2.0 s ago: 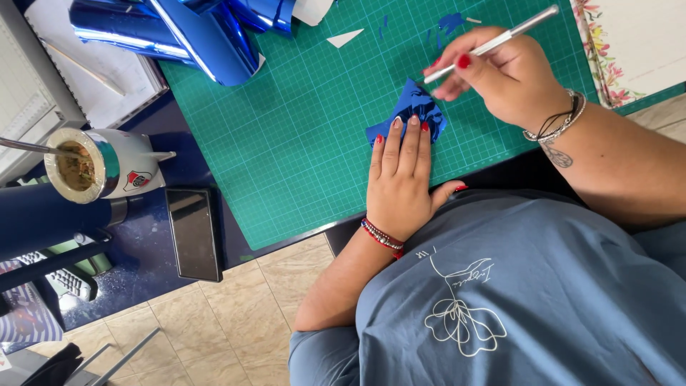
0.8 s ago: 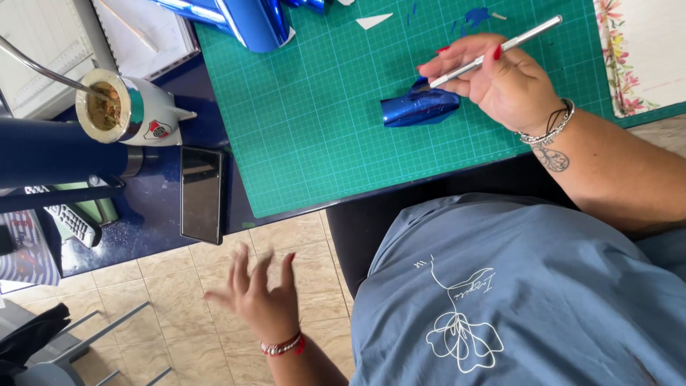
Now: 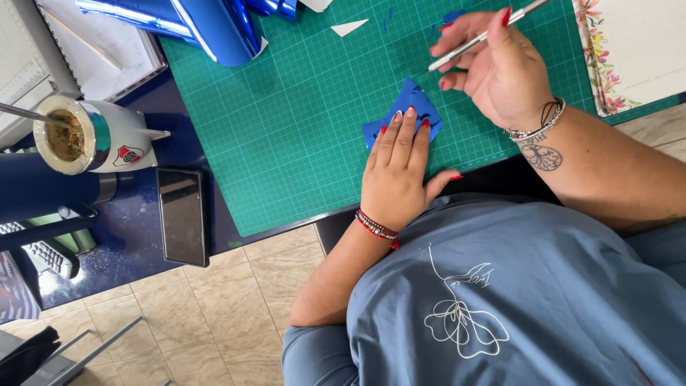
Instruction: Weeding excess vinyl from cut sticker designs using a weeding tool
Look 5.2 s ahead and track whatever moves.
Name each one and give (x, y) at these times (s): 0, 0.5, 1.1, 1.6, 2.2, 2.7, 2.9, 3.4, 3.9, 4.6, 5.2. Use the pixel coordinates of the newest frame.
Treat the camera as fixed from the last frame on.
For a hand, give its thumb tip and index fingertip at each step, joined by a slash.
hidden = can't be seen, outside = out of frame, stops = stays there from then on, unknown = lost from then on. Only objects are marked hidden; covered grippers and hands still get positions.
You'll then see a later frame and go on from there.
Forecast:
silver craft knife: (485, 35) (490, 41) (465, 106) (460, 108) (461, 110) (451, 109) (456, 104) (455, 106) (447, 102) (457, 94) (455, 51)
left hand: (461, 175)/(426, 124) (462, 169)/(426, 116) (464, 166)/(424, 110) (463, 167)/(423, 111) (462, 166)/(424, 109) (462, 166)/(424, 109) (461, 166)/(424, 110) (460, 166)/(424, 110) (461, 168)/(424, 112) stops
right hand: (502, 15)/(447, 35) (434, 68)/(449, 53) (424, 100)/(437, 103) (423, 101)/(437, 107) (422, 104)/(438, 106) (416, 99)/(432, 103) (417, 94)/(433, 101) (419, 98)/(433, 103) (413, 96)/(427, 101) (415, 119)/(428, 111) (454, 75)/(460, 46)

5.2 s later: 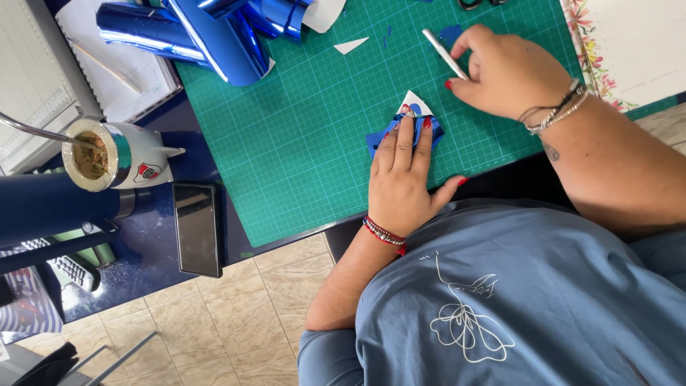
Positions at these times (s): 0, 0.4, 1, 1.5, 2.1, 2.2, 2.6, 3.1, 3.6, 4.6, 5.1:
silver craft knife: (452, 62) outside stops
blue vinyl name sticker on white backing: (409, 122) (405, 102) (403, 79) (401, 84) (405, 83) (405, 82) (405, 81) (407, 71) (407, 70) (402, 70) (402, 77)
excess blue vinyl scrap: hidden hidden (391, 95) (389, 105) (386, 109) (386, 111) (387, 113) (391, 111) stops
left hand: (465, 178)/(427, 125) (452, 180)/(426, 123) (392, 114)/(370, 89) (384, 104)/(383, 101) (373, 103)/(375, 107) (372, 103)/(368, 94) (373, 107)/(371, 97) (373, 105)/(374, 80) (378, 105)/(365, 71) (391, 112)/(371, 96) (385, 110)/(376, 101)
right hand: (453, 84)/(458, 57) (397, 94)/(398, 104) (421, 74)/(423, 78) (419, 78)/(416, 74) (420, 75)/(418, 71) (420, 74)/(417, 72) (420, 72)/(418, 69) (424, 63)/(424, 57) (422, 56)/(423, 53) (418, 60)/(423, 54) (419, 68)/(425, 64)

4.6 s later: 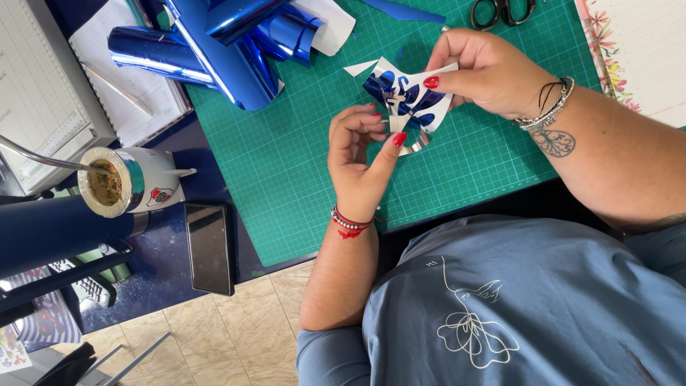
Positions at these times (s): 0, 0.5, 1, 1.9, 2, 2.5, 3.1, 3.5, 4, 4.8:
blue vinyl name sticker on white backing: (411, 94) (411, 100) (407, 105) (406, 96) (404, 98) (407, 93) (385, 102) (387, 95) (389, 92) (405, 94)
excess blue vinyl scrap: (407, 139) (404, 140) (408, 139) (402, 136) (403, 136) (393, 131) (380, 138) (380, 135) (380, 134) (402, 136)
left hand: (400, 138)/(379, 123) (394, 135)/(384, 127) (407, 141)/(398, 116) (379, 127)/(389, 117) (377, 126)/(387, 112) (398, 143)/(384, 109) (402, 137)/(365, 128) (402, 136)/(365, 119) (399, 135)/(369, 123) (409, 144)/(404, 126)
right hand: (428, 81)/(432, 76) (429, 90)/(434, 85) (422, 101)/(427, 91) (423, 91)/(416, 61) (419, 91)/(418, 55) (419, 85)/(420, 49) (428, 121)/(406, 55) (412, 105)/(413, 50) (411, 99)/(419, 49) (416, 116)/(408, 61)

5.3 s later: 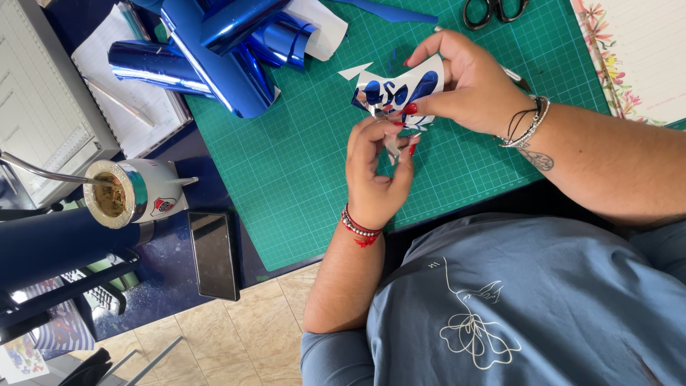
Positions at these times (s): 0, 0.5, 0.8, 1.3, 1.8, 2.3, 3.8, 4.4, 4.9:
blue vinyl name sticker on white backing: (400, 91) (400, 85) (403, 81) (410, 72) (411, 71) (411, 74) (416, 78) (408, 60) (402, 67)
excess blue vinyl scrap: (398, 139) (384, 137) (382, 135) (373, 140) (365, 138) (363, 140) (344, 119) (317, 132) (324, 129)
left hand: (402, 146)/(396, 127) (385, 154)/(369, 130) (377, 156)/(363, 132) (369, 157)/(357, 132) (357, 162)/(352, 136) (365, 135)/(348, 140) (358, 138)/(326, 122) (331, 143)/(309, 135) (325, 142)/(310, 134)
right hand: (413, 109)/(412, 67) (414, 105)/(414, 45) (422, 93)/(423, 36) (424, 81)/(430, 17) (429, 75)/(429, 14) (425, 77)/(423, 22) (434, 74)/(425, 21) (427, 66)/(430, 17) (443, 61)/(412, 28)

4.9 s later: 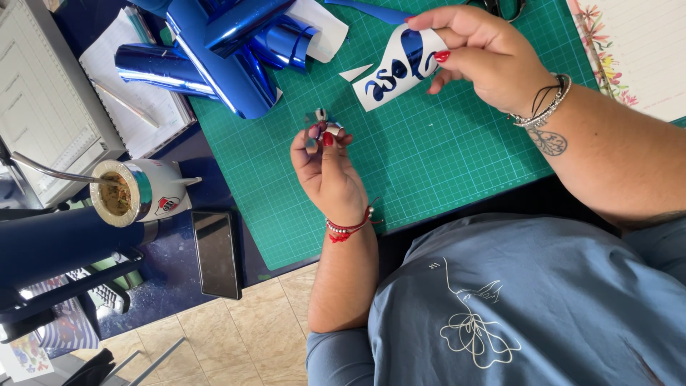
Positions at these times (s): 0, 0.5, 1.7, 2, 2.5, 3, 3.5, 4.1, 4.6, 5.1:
silver craft knife: (447, 39) (447, 39) (447, 39) (447, 39) (449, 68) (416, 80) (410, 90) (409, 96) (426, 85) (430, 78)
blue vinyl name sticker on white backing: (401, 68) (408, 95) (415, 133) (410, 130) (407, 133) (401, 135) (401, 140) (399, 139) (408, 135) (408, 135)
excess blue vinyl scrap: (325, 129) (318, 146) (287, 145) (287, 145) (287, 145) (287, 145) (287, 145) (287, 145) (287, 145) (290, 137)
left hand: (326, 142)/(311, 133) (312, 162)/(293, 143) (406, 174)/(397, 147) (407, 176)/(391, 147) (407, 185)/(410, 158) (408, 184)/(408, 156) (404, 183)/(395, 168) (403, 165)/(394, 143) (367, 166)/(368, 165) (295, 137)/(292, 134)
right hand: (441, 62)/(411, 29) (432, 84)/(408, 48) (453, 26)/(452, 18) (460, 36)/(486, 36) (468, 92)/(463, 92) (404, 108)/(409, 102) (407, 110)/(416, 84) (408, 126)/(412, 99) (424, 94)/(427, 77) (424, 90)/(426, 77)

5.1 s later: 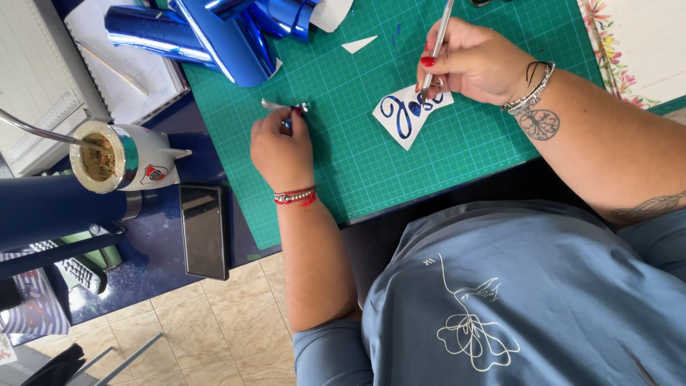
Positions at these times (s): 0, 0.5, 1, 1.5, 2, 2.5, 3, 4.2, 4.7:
left hand: (294, 113)/(290, 110) (292, 113)/(251, 109) (414, 139)/(415, 117) (412, 144)/(415, 118) (412, 140)/(402, 116) (412, 135)/(392, 112) (411, 135)/(394, 113) (417, 139)/(405, 120) (424, 154)/(417, 139)
right hand: (427, 67)/(430, 53) (430, 63)/(432, 49) (422, 65)/(432, 40) (417, 74)/(427, 48) (418, 75)/(427, 52) (414, 85)/(422, 56) (415, 88)/(422, 61) (428, 67)/(436, 44) (424, 71)/(432, 49)

